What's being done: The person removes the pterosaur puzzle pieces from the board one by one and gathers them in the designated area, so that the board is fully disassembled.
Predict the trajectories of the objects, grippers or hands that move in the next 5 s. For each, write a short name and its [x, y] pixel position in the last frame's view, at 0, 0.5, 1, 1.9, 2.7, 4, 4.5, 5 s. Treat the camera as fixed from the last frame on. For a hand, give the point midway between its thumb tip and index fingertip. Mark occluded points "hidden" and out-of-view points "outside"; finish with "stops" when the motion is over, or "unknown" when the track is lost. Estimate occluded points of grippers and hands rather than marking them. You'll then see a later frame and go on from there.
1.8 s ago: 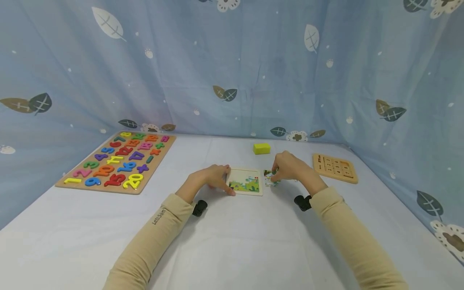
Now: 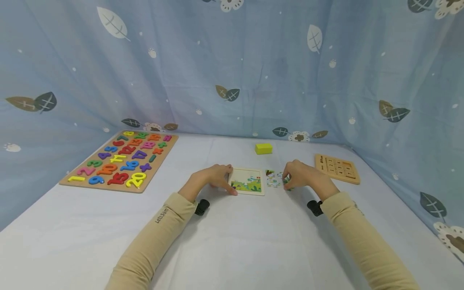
pale blue patterned jigsaw piece: [254, 180] [254, 180] [254, 180] [253, 179] [254, 177] [279, 175] [287, 176] [297, 179]
right hand: [283, 185] [280, 182] [265, 181] [250, 184] [250, 182] [277, 180] [284, 182] [293, 185]

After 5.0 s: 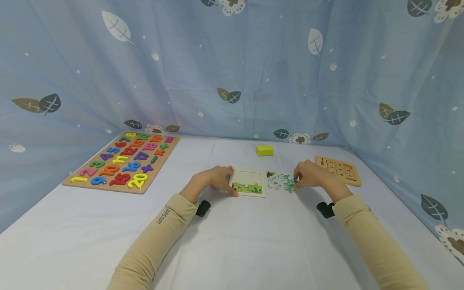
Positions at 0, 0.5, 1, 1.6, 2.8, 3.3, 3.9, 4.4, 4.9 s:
pale blue patterned jigsaw piece: [297, 180] [300, 185] [299, 186] [303, 189] stops
right hand: [294, 186] [298, 190] [298, 191] [292, 188] [262, 187] [249, 187] [235, 189] stops

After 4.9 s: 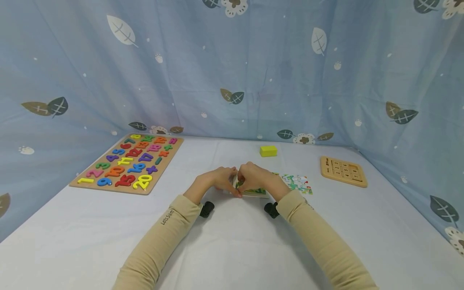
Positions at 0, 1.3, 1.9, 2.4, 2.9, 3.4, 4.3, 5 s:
green corner jigsaw piece with brown patch: [239, 185] [245, 184] [257, 185] [267, 187] [274, 191] [281, 195] stops
right hand: [237, 191] [243, 187] [255, 189] [265, 193] [273, 196] [282, 201] [277, 200] [267, 194]

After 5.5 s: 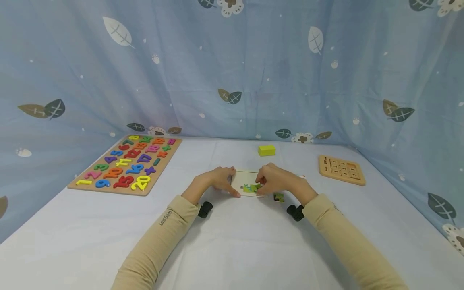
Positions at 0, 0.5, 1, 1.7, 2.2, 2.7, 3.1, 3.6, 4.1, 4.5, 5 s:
light green edge jigsaw piece: [248, 188] [248, 188] [248, 188] [246, 188] [248, 186] [248, 185] [251, 184] [261, 183] [272, 184] [278, 185] [287, 187]
right hand: [255, 191] [250, 192] [247, 192] [246, 192] [247, 191] [247, 190] [251, 188] [261, 189] [270, 190] [276, 192] [285, 193]

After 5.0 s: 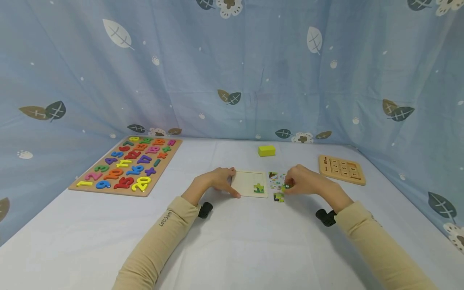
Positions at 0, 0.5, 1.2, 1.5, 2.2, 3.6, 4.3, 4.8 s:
light green edge jigsaw piece: [286, 187] [292, 190] [294, 195] [293, 197] stops
right hand: [285, 193] [291, 197] [294, 202] [294, 201] [269, 192] [257, 193] stops

